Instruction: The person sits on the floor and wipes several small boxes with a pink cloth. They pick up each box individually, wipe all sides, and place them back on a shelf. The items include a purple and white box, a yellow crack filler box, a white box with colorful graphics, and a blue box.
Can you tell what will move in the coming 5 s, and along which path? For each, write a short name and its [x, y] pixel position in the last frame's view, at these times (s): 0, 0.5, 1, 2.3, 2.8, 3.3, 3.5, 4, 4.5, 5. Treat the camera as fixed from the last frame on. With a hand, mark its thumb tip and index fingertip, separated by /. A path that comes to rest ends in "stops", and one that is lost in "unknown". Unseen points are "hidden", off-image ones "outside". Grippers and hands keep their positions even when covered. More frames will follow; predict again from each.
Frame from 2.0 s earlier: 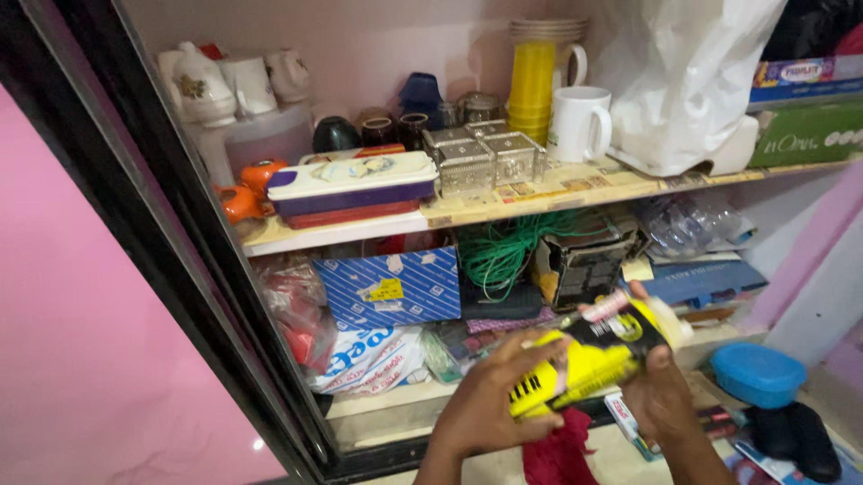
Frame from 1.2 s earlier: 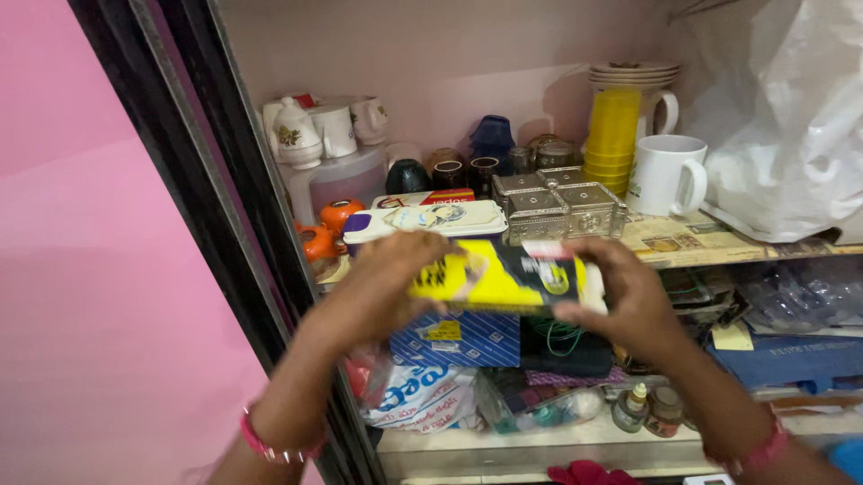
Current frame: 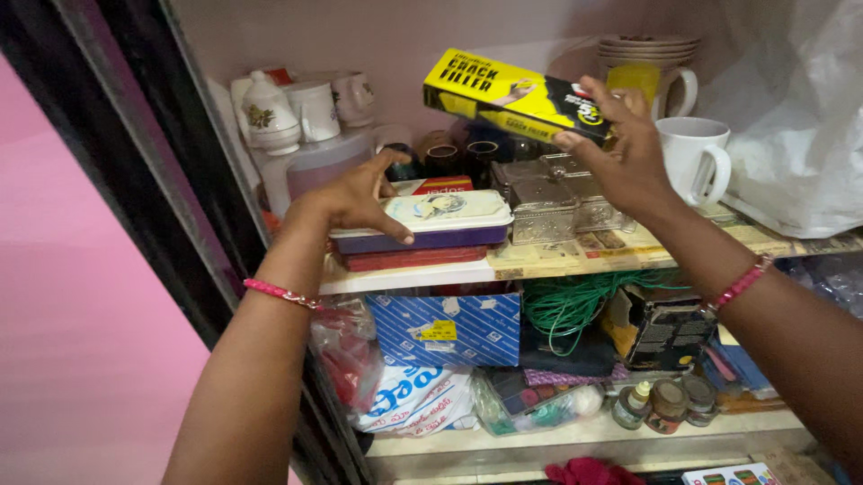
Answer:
yellow crack filler box: [518, 98] [562, 125] [546, 168] [421, 229] [421, 218] [415, 217] [415, 217] [415, 217] hidden hidden
purple box with white lid: [425, 218] [419, 180] [420, 187] [420, 178] [420, 178] [420, 178] [420, 178] hidden hidden hidden
pink cloth: [593, 473] [593, 473] [593, 473] [593, 473] [593, 473] [593, 473] [593, 473] [593, 473] outside outside
left hand: [407, 243]/[404, 161] [394, 203]/[389, 154] [400, 202]/[402, 169] [391, 251]/[384, 224] [399, 237]/[389, 212] [321, 320]/[300, 287] [260, 457]/[291, 403] [544, 405]/[549, 415] outside/[602, 476] outside/[605, 466]
right hand: [559, 141]/[584, 76] [612, 168]/[632, 112] [603, 206]/[612, 145] [466, 241]/[476, 211] [478, 225]/[477, 205] [671, 238]/[662, 221] [782, 310]/[771, 303] [747, 431]/[735, 422] outside/[619, 478] outside/[612, 468]

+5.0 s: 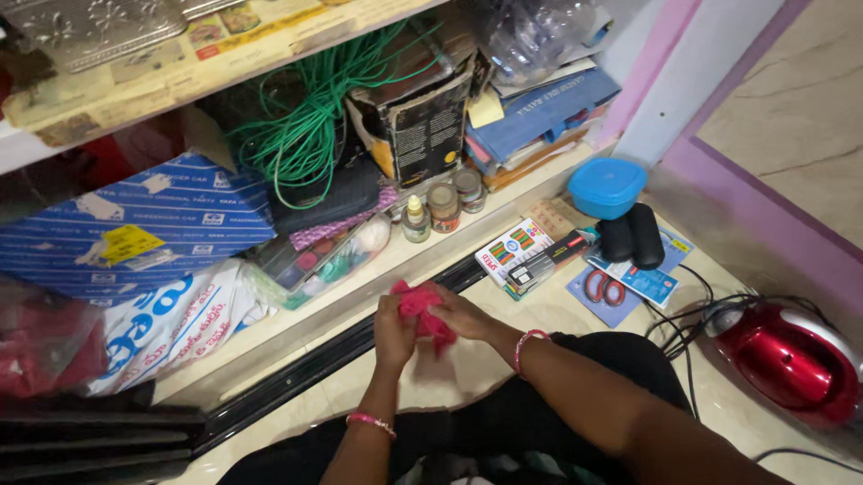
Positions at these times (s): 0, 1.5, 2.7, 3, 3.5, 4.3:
pink cloth: [423, 313] [625, 210] [609, 211] [606, 202] [601, 205] [524, 268]
white Radium box with colorful graphics: [512, 248] [512, 248] [512, 248] [528, 247] [533, 254] [373, 232]
slim black and red pack: [547, 261] [531, 237] [478, 314] [490, 316] stops
left hand: [412, 312]/[410, 294] [532, 269]/[519, 243] [473, 321]/[460, 296] [512, 265]/[495, 234] [523, 274]/[502, 238] [380, 300]/[349, 199]
right hand: [427, 311]/[423, 288] [673, 187]/[643, 179] [658, 183]/[642, 185] [648, 180]/[629, 183] [637, 184]/[622, 187] [537, 241]/[546, 199]

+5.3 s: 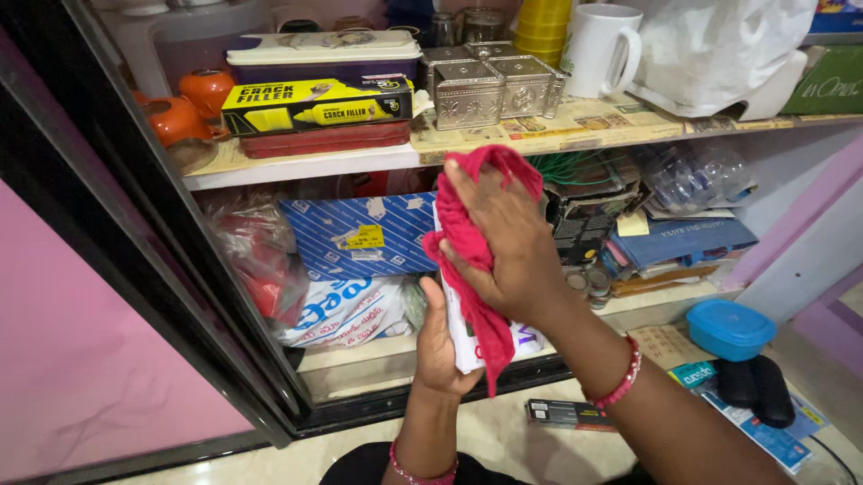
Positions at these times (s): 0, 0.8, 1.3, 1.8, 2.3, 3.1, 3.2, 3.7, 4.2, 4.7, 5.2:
pink cloth: [475, 242] [488, 338] [455, 241] [458, 306] [469, 338] [464, 270] [464, 297] [461, 339] [447, 253] [462, 310] [483, 313]
white Radium box with colorful graphics: [485, 303] [465, 268] [468, 300] [452, 254] [448, 258] [465, 276] [463, 250] [451, 255] [451, 279] [427, 259] [452, 253]
left hand: [421, 282]/[475, 245] [402, 288]/[457, 260] [414, 289]/[443, 252] [403, 308]/[437, 285] [394, 283]/[442, 254] [422, 297]/[454, 264] [425, 301]/[453, 269] [403, 283]/[446, 259] [416, 286]/[444, 247] [392, 289]/[426, 249] [405, 278]/[445, 243]
right hand: [440, 246]/[452, 168] [443, 416]/[437, 351] [415, 279]/[411, 198] [420, 365]/[415, 290] [433, 399]/[431, 334] [421, 307]/[426, 231] [424, 331]/[429, 259] [425, 405]/[422, 326] [405, 276]/[413, 194] [439, 317]/[460, 250] [459, 334]/[471, 273]

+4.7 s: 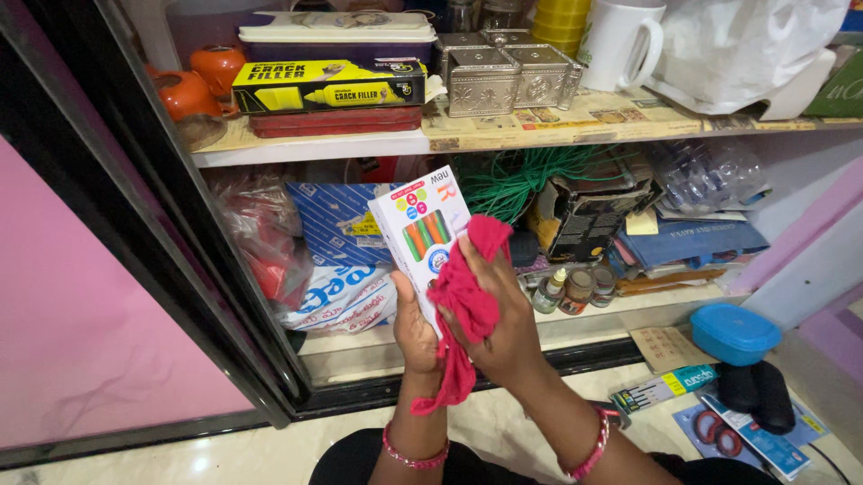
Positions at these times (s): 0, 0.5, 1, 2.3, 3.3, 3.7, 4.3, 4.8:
pink cloth: [465, 299] [487, 303] [525, 239] [509, 369] [609, 286] [585, 293] [575, 292] [620, 303]
white Radium box with colorful graphics: [431, 245] [458, 241] [499, 281] [442, 259] [544, 270] [524, 279] [510, 296] [548, 282]
left hand: [393, 273]/[431, 236] [407, 263]/[450, 230] [482, 282]/[467, 226] [448, 296]/[385, 272] [518, 296]/[529, 254] [515, 298]/[528, 252] [522, 303]/[523, 258] [530, 302]/[530, 258]
right hand: [442, 305]/[467, 237] [460, 323]/[477, 261] [499, 238]/[531, 172] [486, 380]/[500, 354] [568, 312]/[595, 245] [542, 341]/[566, 267] [533, 342]/[552, 276] [599, 321]/[623, 261]

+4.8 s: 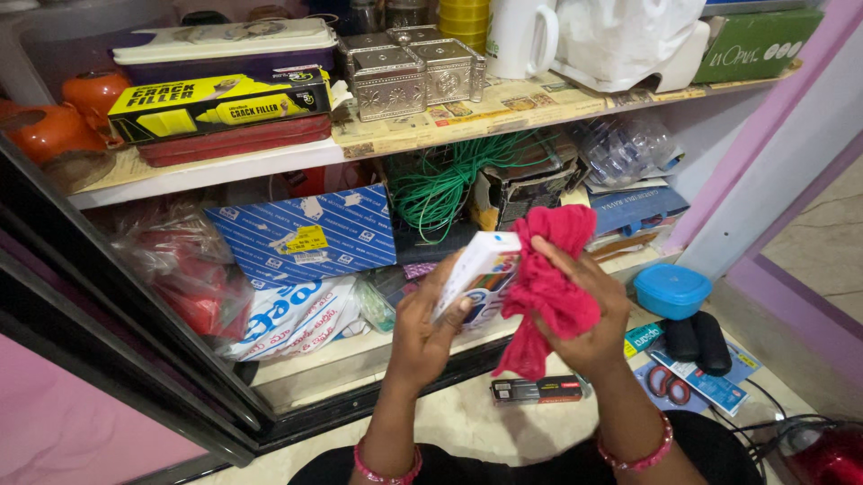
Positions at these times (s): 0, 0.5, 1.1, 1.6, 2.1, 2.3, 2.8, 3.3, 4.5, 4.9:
pink cloth: [549, 286] [527, 331] [473, 274] [462, 302] [442, 259] [440, 274] [429, 299] [392, 261] [442, 268] [447, 298]
white Radium box with colorful graphics: [481, 276] [481, 285] [459, 282] [448, 256] [464, 298] [424, 268] [398, 248] [387, 268] [414, 267] [408, 264]
left hand: [467, 299]/[461, 256] [467, 277]/[457, 243] [428, 294]/[465, 265] [402, 295]/[445, 287] [407, 290]/[449, 261] [394, 293]/[438, 263] [357, 289]/[401, 279] [377, 311]/[397, 268] [372, 300]/[400, 249] [371, 296]/[390, 246]
right hand: [534, 306]/[545, 246] [516, 298]/[511, 253] [435, 315]/[449, 236] [418, 376]/[418, 303] [401, 268]/[411, 192] [404, 318]/[412, 238] [383, 390]/[373, 312] [363, 263]/[367, 178] [420, 248]/[462, 147] [426, 302]/[453, 219]

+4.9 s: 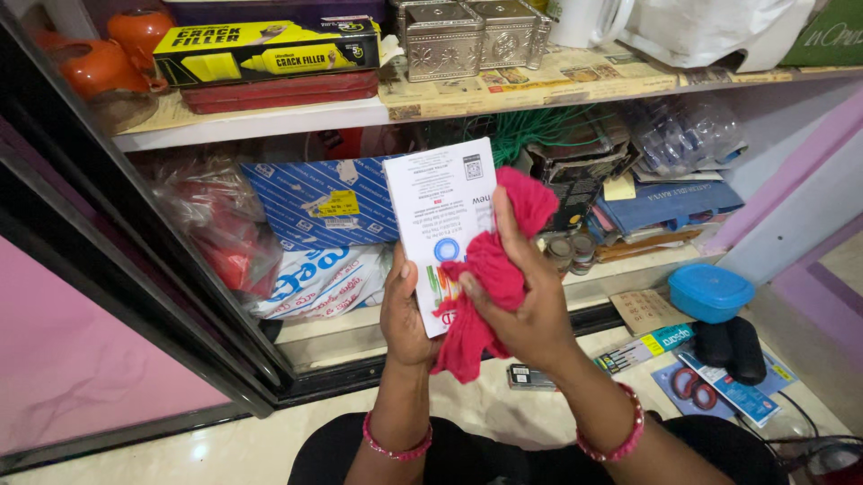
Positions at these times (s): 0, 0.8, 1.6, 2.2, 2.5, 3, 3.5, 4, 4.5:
pink cloth: [492, 276] [518, 244] [566, 299] [622, 338] [602, 338] stops
white Radium box with colorful graphics: [448, 236] [477, 243] [453, 233] [507, 271] [489, 273] [426, 175] outside [223, 30] [233, 25]
left hand: [407, 265]/[429, 216] [437, 270]/[461, 222] [405, 263]/[420, 219] [458, 277]/[468, 245] [445, 289]/[447, 251] [388, 230]/[355, 168] [117, 60]/outside [158, 86]/[168, 34] [161, 79]/[165, 23]
right hand: [466, 278]/[506, 192] [494, 226]/[539, 146] [574, 298]/[582, 275] [628, 306]/[654, 296] [611, 283]/[602, 253] [505, 220]/[503, 152] [336, 32]/outside [301, 57]/[287, 35] [303, 59]/[313, 25]

